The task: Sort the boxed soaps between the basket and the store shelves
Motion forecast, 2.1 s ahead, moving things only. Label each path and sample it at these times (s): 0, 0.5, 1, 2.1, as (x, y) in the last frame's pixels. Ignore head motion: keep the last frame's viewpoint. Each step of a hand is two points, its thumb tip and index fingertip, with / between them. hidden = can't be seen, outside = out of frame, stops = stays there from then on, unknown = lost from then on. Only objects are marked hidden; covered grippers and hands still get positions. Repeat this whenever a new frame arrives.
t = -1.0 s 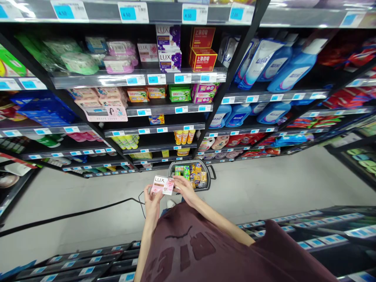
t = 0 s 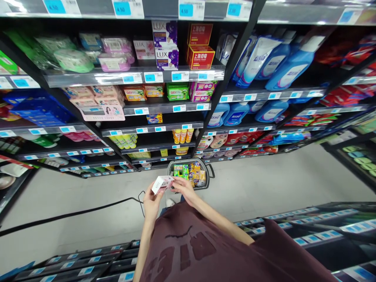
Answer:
left hand: (163, 190)/(156, 182) (159, 188)/(154, 180) (158, 187)/(162, 190) (153, 195)/(154, 190)
right hand: (173, 184)/(171, 178) (172, 184)/(172, 178) (168, 185)/(168, 181) (172, 185)/(165, 186)

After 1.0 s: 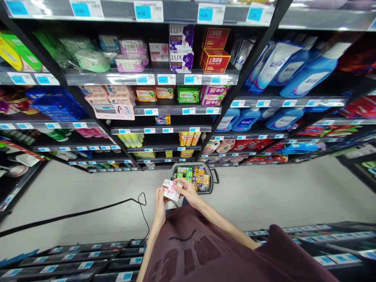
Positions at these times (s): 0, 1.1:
left hand: (163, 188)/(167, 191) (157, 196)/(159, 192)

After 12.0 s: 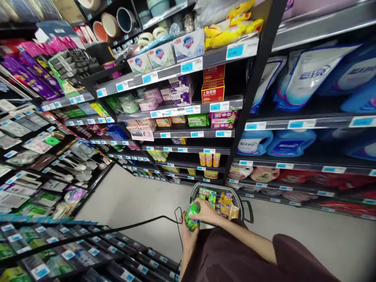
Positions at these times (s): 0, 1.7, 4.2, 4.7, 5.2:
green soap pack with blue logo: (193, 216) (231, 244) (221, 230) (215, 217) (205, 213)
right hand: (192, 215)/(195, 205) (238, 251)/(223, 220) unknown

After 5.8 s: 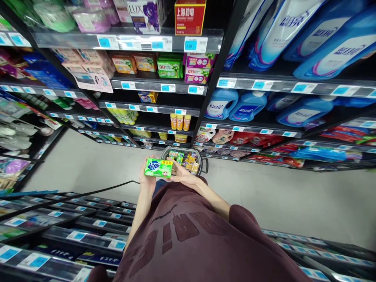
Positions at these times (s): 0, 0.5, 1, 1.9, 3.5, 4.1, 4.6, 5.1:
green soap pack with blue logo: (159, 168) (170, 168) (167, 173) (168, 171) (169, 164) (170, 163) (173, 163) (167, 167)
left hand: (146, 160)/(150, 156) (168, 173)/(164, 158) (160, 169)/(162, 166) (156, 177)/(162, 167) (159, 164)/(156, 157) (160, 166)/(158, 156) (164, 169)/(159, 155) (160, 163)/(158, 157)
right hand: (171, 180)/(167, 157) (169, 181)/(173, 155) (167, 180)/(169, 163) (164, 181)/(171, 158) (175, 165)/(175, 156) unknown

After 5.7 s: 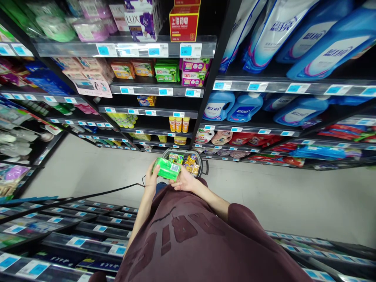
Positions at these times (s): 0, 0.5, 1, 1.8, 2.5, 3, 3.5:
green soap pack with blue logo: (167, 169) (166, 170) (167, 171) (164, 174) (164, 168) (158, 173) (158, 175)
left hand: (158, 165)/(158, 159) (156, 166)/(156, 159) (161, 178)/(156, 159) (158, 173)/(153, 163) (156, 166)/(158, 162) (154, 171)/(152, 169) (152, 172)/(154, 173)
right hand: (173, 163)/(168, 174) (173, 165)/(166, 171) (172, 177)/(168, 166) (164, 185)/(168, 172) (166, 179)/(168, 161) (163, 182)/(161, 165) (163, 180)/(158, 166)

